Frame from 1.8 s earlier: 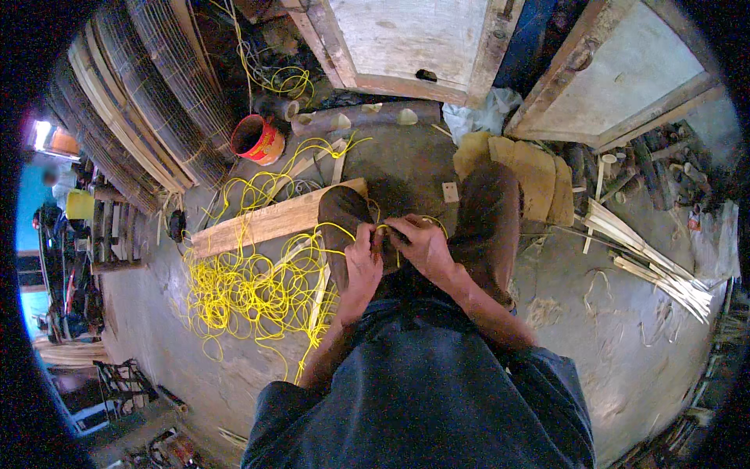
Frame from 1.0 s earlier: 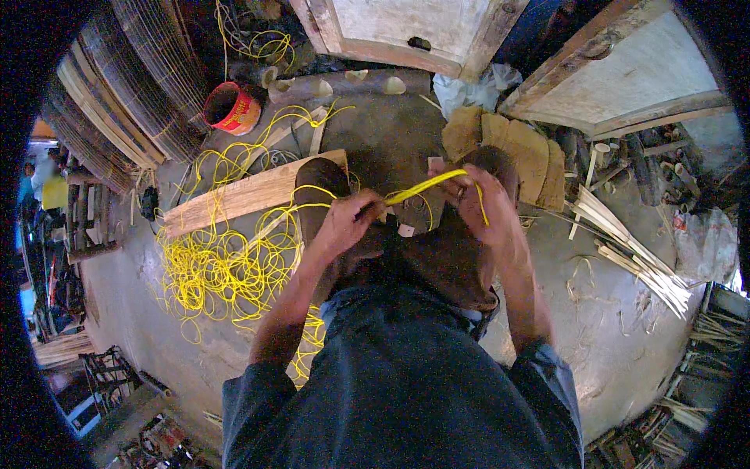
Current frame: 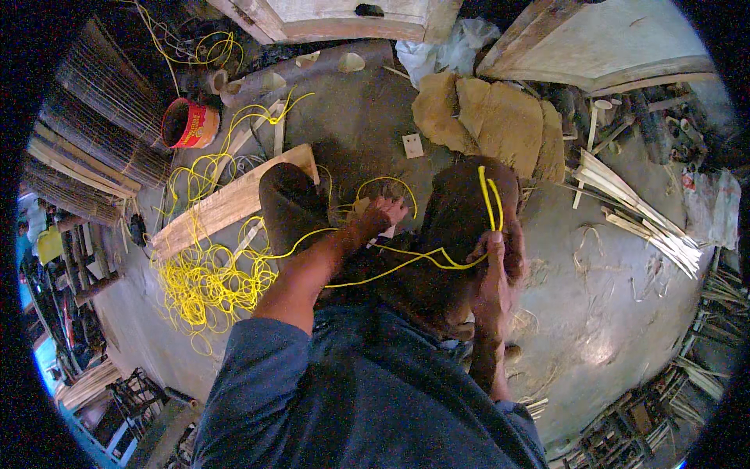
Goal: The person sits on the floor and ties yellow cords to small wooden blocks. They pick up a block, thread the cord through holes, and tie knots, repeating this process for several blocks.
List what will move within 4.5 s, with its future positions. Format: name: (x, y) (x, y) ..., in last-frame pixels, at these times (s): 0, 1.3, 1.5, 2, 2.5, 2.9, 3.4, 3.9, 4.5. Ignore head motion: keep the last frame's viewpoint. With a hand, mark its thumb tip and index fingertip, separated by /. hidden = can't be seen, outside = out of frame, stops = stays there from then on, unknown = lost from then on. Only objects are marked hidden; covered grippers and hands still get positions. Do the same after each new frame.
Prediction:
yellow cord: (463, 265) (410, 143) (422, 135) (393, 154) (377, 151) (410, 135) (348, 184) (349, 192) (411, 140)
square wooden block with three holes: (412, 145) (359, 168) (359, 174) (360, 184) (347, 194) (345, 189) (340, 203) (344, 208) (340, 196)
left hand: (397, 216)/(403, 207) (345, 172)/(358, 148) (346, 177)/(352, 149) (344, 182)/(356, 166) (324, 174)/(348, 166) (329, 178)/(350, 185) (325, 176)/(345, 187) (320, 179)/(347, 182) (316, 163)/(349, 173)
right hand: (499, 231)/(500, 215) (419, 154)/(412, 137) (402, 174)/(395, 148) (386, 187)/(387, 174) (370, 186)/(369, 165) (402, 168)/(399, 171) (359, 226)/(355, 215) (360, 230)/(357, 218) (417, 177)/(410, 159)

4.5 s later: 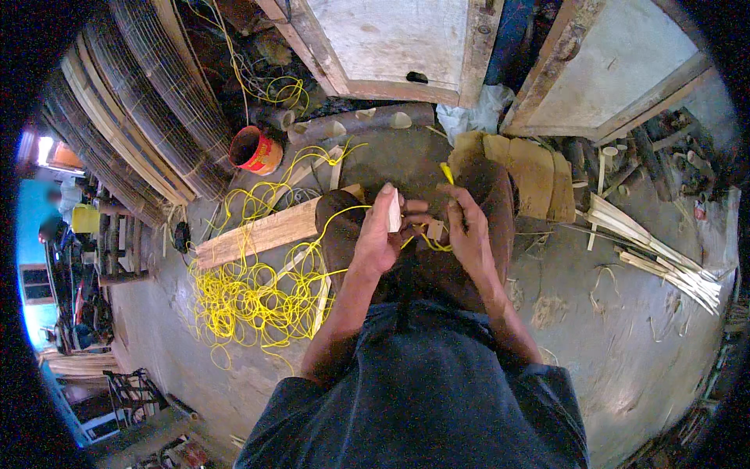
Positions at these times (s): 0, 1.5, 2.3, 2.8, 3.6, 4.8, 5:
yellow cord: (448, 176) (428, 213) (423, 209) (416, 202) (424, 207) (413, 213) (414, 212)
square wooden block with three holes: (394, 211) (408, 198) (406, 195) (407, 195) (397, 218) (393, 201) (396, 201)
left hand: (378, 185)/(400, 198) (407, 209)/(407, 201) (405, 210)/(406, 197) (408, 209)/(405, 193) (388, 209)/(403, 209) (393, 208)/(388, 199) (400, 211)/(393, 205)
right hand: (451, 204)/(446, 190) (428, 221)/(432, 211) (420, 217)/(424, 210) (424, 215)/(427, 209) stops

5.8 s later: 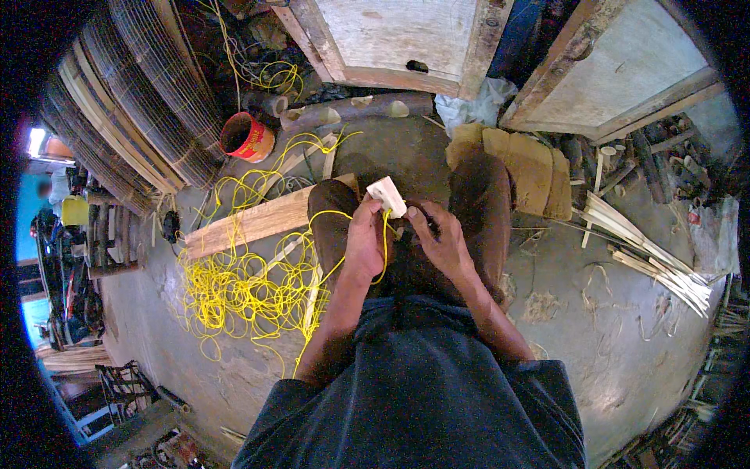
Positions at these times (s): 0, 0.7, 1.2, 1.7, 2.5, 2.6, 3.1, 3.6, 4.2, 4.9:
yellow cord: (386, 229) (410, 210) (469, 196) (463, 193) (450, 215) (447, 221) (400, 190) (398, 192) (399, 226) (402, 219)
square wooden block with three holes: (387, 197) (384, 199) (369, 191) (341, 184) (362, 185) (365, 185) (384, 190) (391, 193) (396, 188) (395, 200)
left hand: (376, 198)/(387, 184) (392, 202)/(388, 188) (359, 190)/(379, 172) (334, 186)/(346, 166) (344, 176)/(375, 162) (345, 175)/(378, 163) (366, 176)/(395, 172) (376, 181)/(403, 174) (389, 188)/(402, 177) (382, 186)/(404, 173)
right hand: (415, 211)/(416, 204) (421, 207)/(423, 200) (601, 176)/(594, 181) (613, 182)/(614, 173) (509, 175)/(511, 166) (498, 176)/(498, 169) (415, 195)/(419, 187) (408, 199)/(415, 188) (406, 200)/(409, 168) (408, 200)/(413, 165)

